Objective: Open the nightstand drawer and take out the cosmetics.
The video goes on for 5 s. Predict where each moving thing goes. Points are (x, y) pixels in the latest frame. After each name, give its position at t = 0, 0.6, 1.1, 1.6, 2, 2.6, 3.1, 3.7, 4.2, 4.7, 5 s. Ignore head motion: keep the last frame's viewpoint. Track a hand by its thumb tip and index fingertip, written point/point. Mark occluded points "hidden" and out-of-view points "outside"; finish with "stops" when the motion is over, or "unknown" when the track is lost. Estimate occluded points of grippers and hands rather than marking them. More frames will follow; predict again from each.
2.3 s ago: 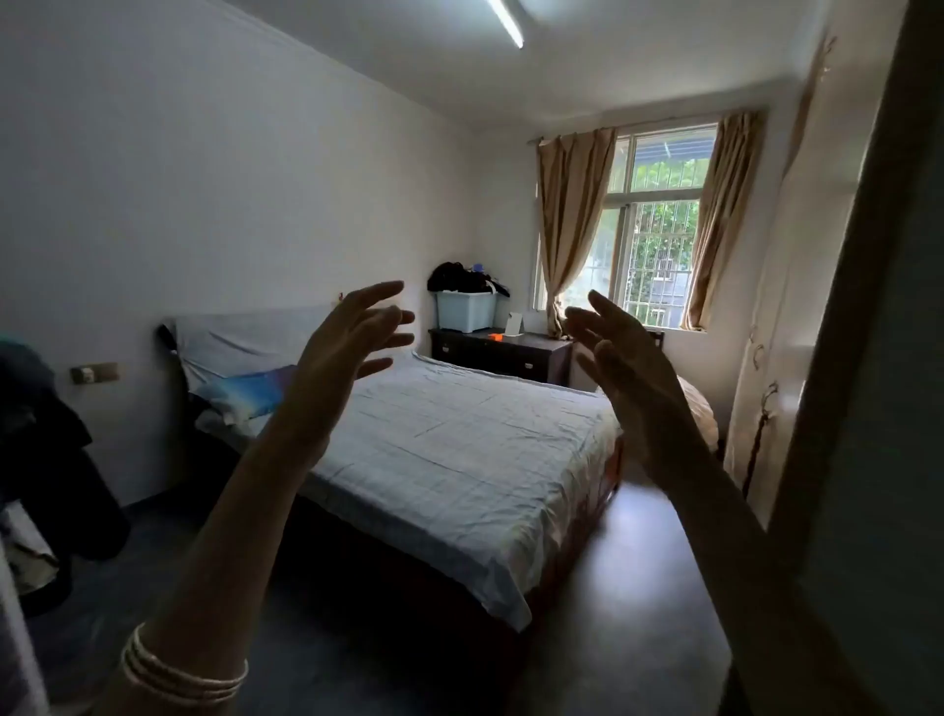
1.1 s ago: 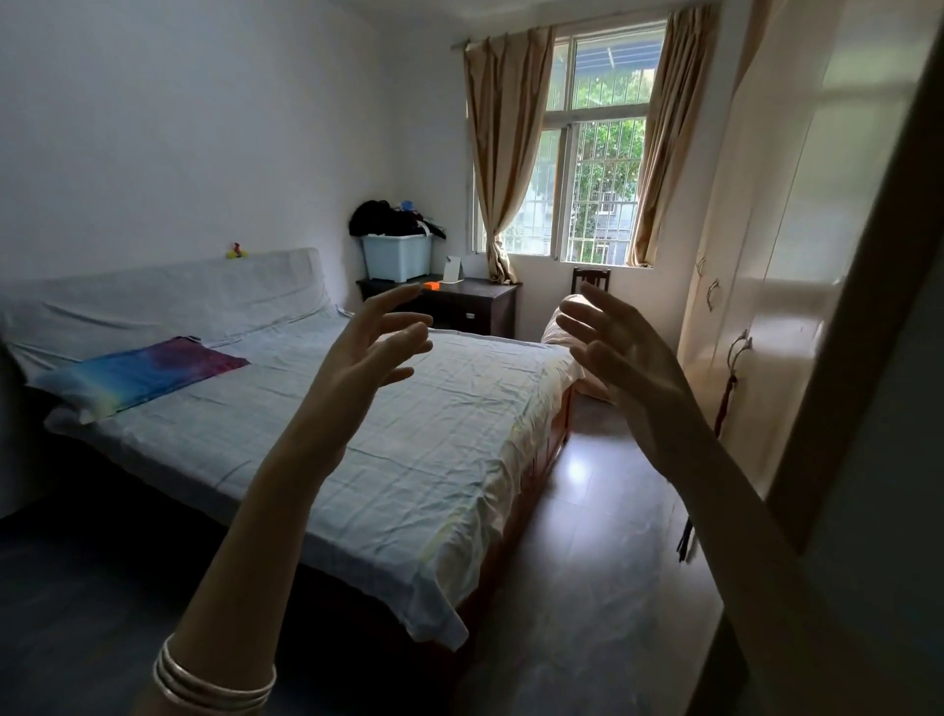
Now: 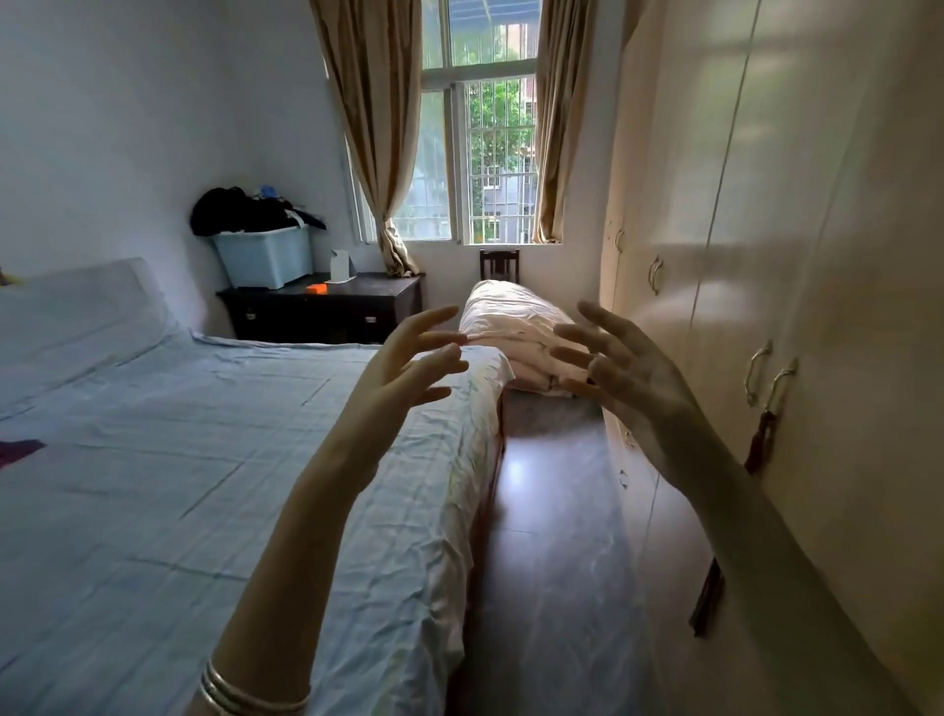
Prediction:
left hand: (458, 344)/(462, 304) (535, 270)/(534, 251) (502, 247)/(503, 232) (497, 242)/(500, 232) (526, 240)/(529, 232) (527, 244)/(529, 238) (517, 245)/(519, 242) (527, 242)/(526, 241) (510, 246)/(510, 245) (484, 238)/(480, 239) (474, 243)/(466, 242)
right hand: (585, 361)/(573, 305) (605, 268)/(592, 249) (557, 251)/(553, 239) (537, 241)/(539, 234) (557, 236)/(558, 230) (553, 242)/(552, 239) (538, 241)/(539, 242) (543, 241)/(540, 239) (525, 244)/(521, 243) (495, 238)/(489, 237) (480, 244)/(472, 241)

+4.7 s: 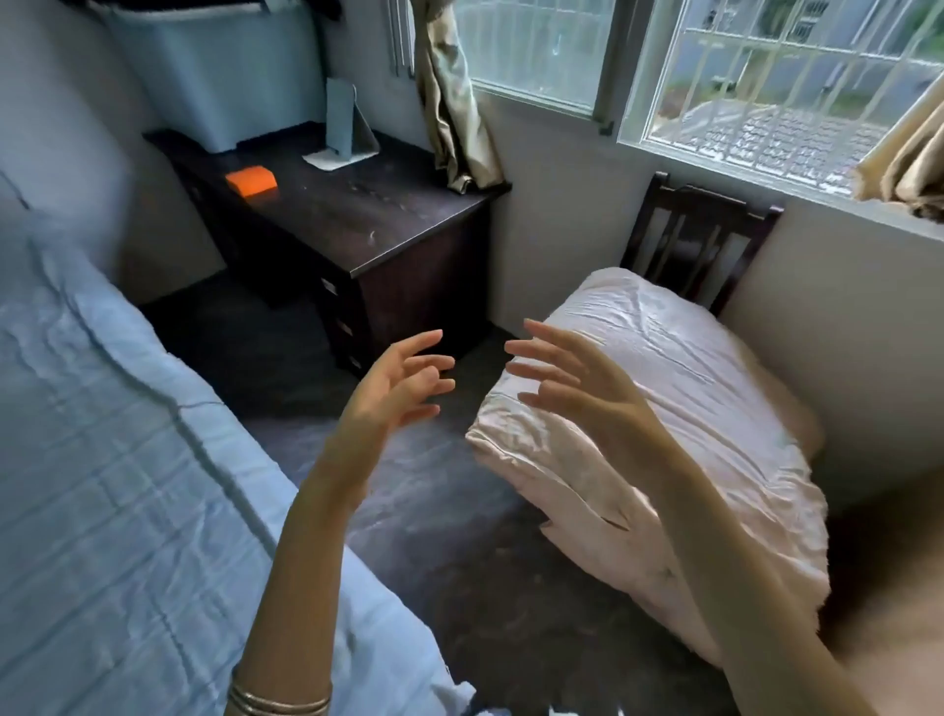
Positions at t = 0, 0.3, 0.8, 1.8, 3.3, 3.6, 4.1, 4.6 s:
left hand: (438, 371)/(446, 332) (409, 338)/(394, 298) (363, 280)/(348, 269) (141, 202)/(155, 208) (245, 208)/(257, 211) (286, 241)/(298, 251) (313, 278)/(324, 285) (325, 277)/(327, 278)
right hand: (526, 382)/(523, 324) (464, 334)/(451, 284) (419, 268)/(390, 253) (187, 167)/(176, 204) (250, 177)/(265, 198) (286, 234)/(290, 235) (306, 263)/(310, 261) (312, 273)/(320, 271)

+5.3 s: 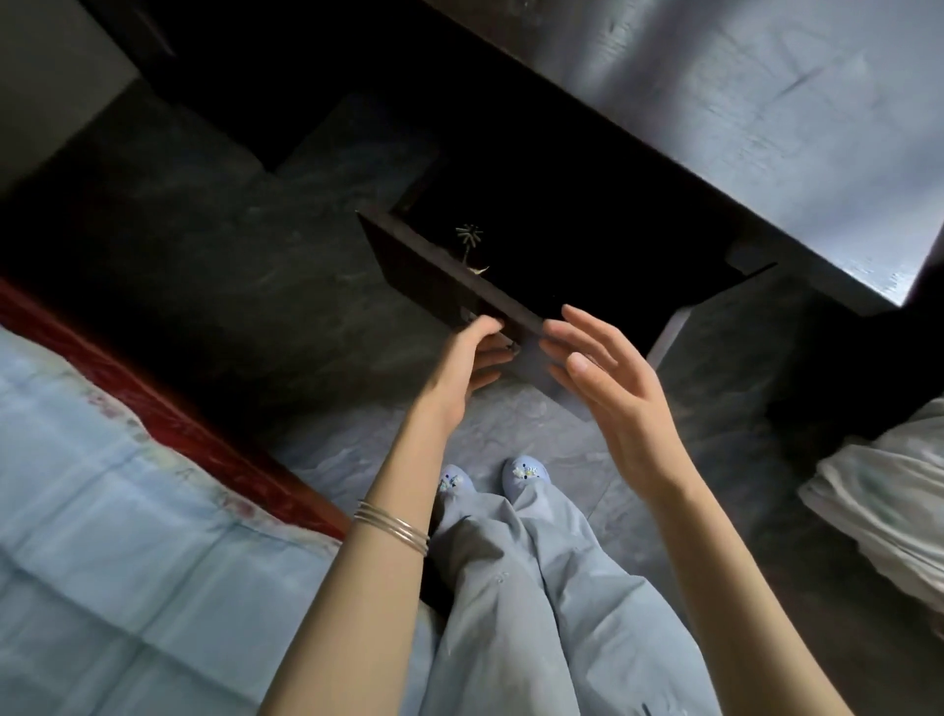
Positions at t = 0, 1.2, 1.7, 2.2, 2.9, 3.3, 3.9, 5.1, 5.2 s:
dark wooden drawer with metal handle: (484, 325) (469, 373) stops
round gold compact: (469, 248) (469, 248) (422, 266) (444, 279) (700, 19) (696, 74) (692, 80) stops
slim gold cosmetic tube: hidden hidden hidden hidden (439, 306) (439, 306) (439, 306) (494, 224) (536, 189)
left hand: (499, 325)/(510, 332) (391, 242)/(373, 206) (390, 240)/(374, 205) (403, 252)/(388, 217) (505, 130)/(481, 71) (514, 159)/(498, 97) (435, 227)/(418, 185) (437, 227)/(423, 184) (480, 200)/(463, 151)
right hand: (558, 361)/(557, 311) (459, 281)/(471, 220) (423, 307)/(434, 255) (440, 314)/(459, 256) (648, 105)/outside (658, 119)/(741, 20) (482, 243)/(483, 184) (507, 262)/(504, 225) (545, 233)/(542, 185)

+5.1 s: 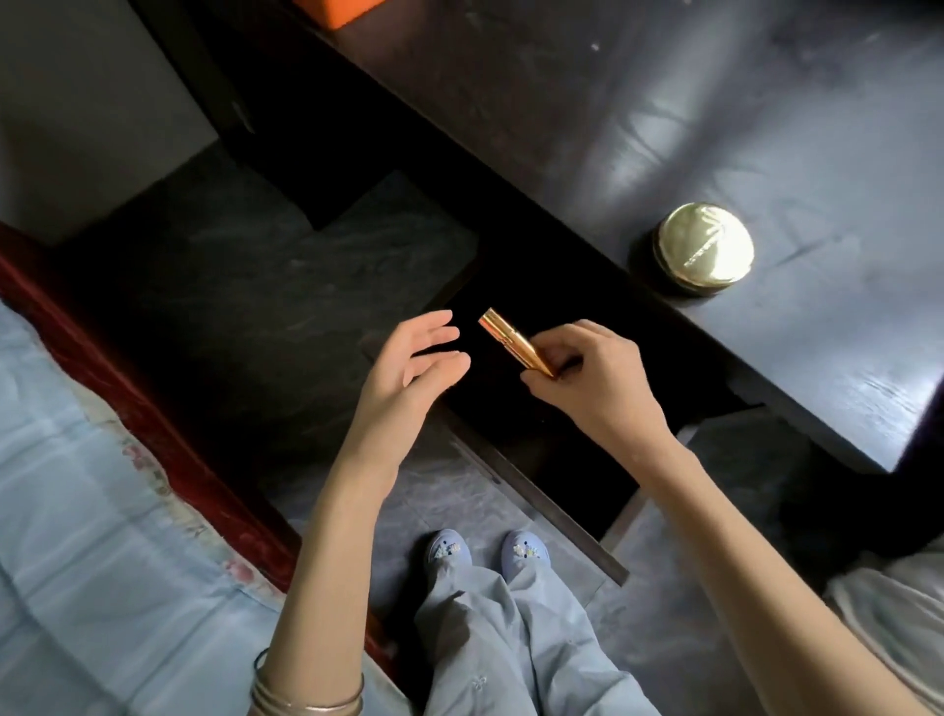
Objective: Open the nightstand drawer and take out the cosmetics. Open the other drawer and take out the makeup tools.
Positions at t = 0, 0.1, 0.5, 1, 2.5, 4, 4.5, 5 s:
dark wooden drawer with metal handle: (478, 464) (478, 464) (478, 464) (478, 464) (484, 469) (618, 309) (667, 250) (667, 250)
slim gold cosmetic tube: (518, 344) (558, 330) (814, 254) (775, 241) stops
left hand: (468, 354)/(459, 311) (508, 347)/(497, 295) (694, 324)/(676, 260) (667, 327)/(655, 276) (477, 480)/(487, 435) (609, 350)/(607, 320) (430, 207)/(435, 149) outside
right hand: (527, 379)/(527, 345) (563, 367)/(564, 326) (804, 287)/(796, 285) (752, 279)/(793, 229) (488, 566)/(534, 503) (610, 370)/(636, 345) (470, 235)/(517, 139) outside

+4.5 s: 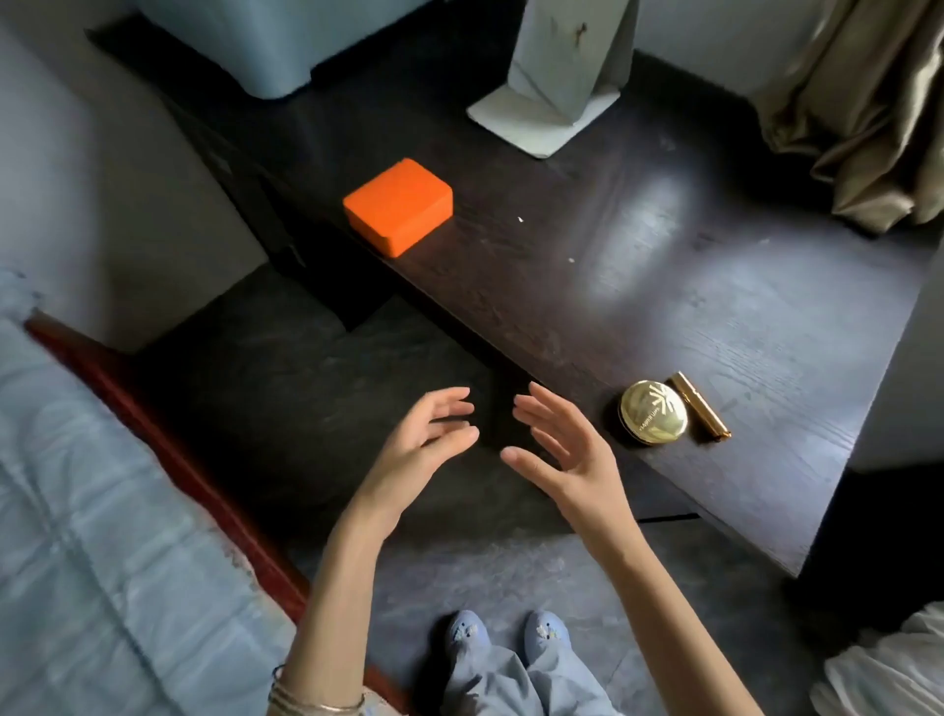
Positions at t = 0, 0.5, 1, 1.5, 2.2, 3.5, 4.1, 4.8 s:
dark wooden drawer with metal handle and lock: (221, 162) (221, 162) (221, 162) (221, 162) (221, 162) (177, 178) (128, 205) (110, 186)
left hand: (475, 428)/(475, 387) (206, 290)/(208, 240) (15, 80)/(30, 67) outside (103, 124)/(105, 119) (186, 185)/(182, 173) (140, 213)/(135, 198) (106, 167)/(95, 147)
right hand: (500, 458)/(523, 387) (258, 297)/(279, 210) (99, 115)/(101, 47) outside (82, 104)/(95, 79) (141, 166)/(152, 141) (149, 188)/(159, 166) (189, 198)/(199, 182)

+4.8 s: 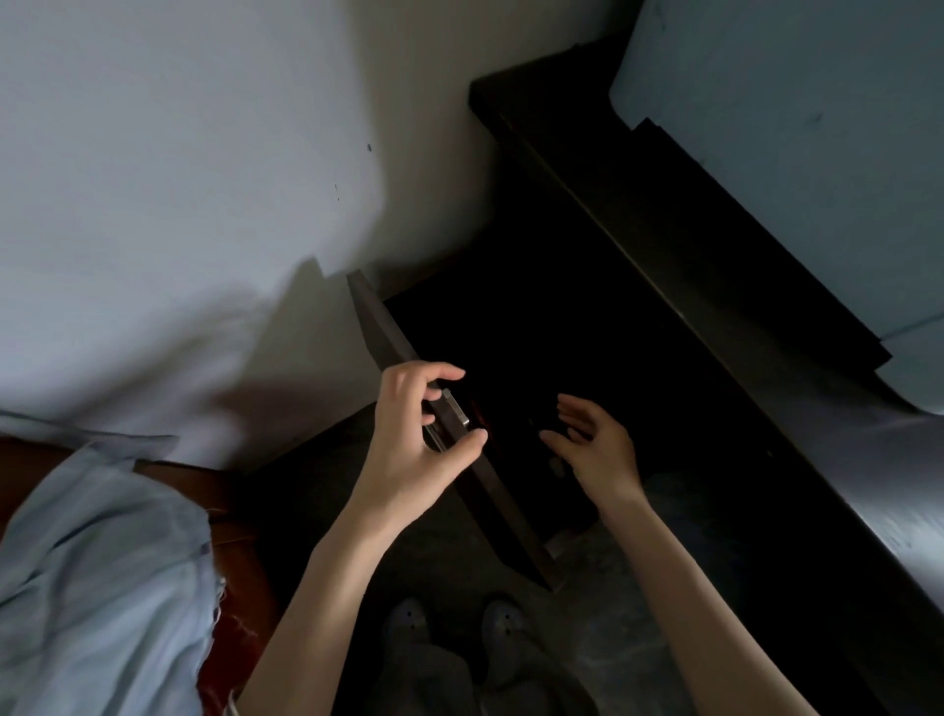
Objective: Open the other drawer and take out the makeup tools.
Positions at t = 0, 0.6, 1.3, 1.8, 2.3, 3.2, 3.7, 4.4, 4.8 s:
small cosmetic bottle with black cap: (553, 456) (524, 455) (656, 448) outside outside outside stops
thin red makeup pencil: (492, 428) (492, 428) (492, 428) (492, 428) (492, 428) (492, 428) (492, 428) (501, 427) (508, 407)
left hand: (486, 435)/(467, 375) (482, 444)/(470, 383) (620, 420)/(609, 332) outside outside (908, 568)/(891, 461) (496, 475)/(483, 403) (479, 454)/(474, 394) (487, 454)/(482, 391)
right hand: (541, 435)/(554, 396) (509, 462)/(517, 437) (629, 445)/(658, 396) outside outside outside (520, 435)/(525, 397) (503, 438)/(503, 416) (512, 425)/(509, 401)

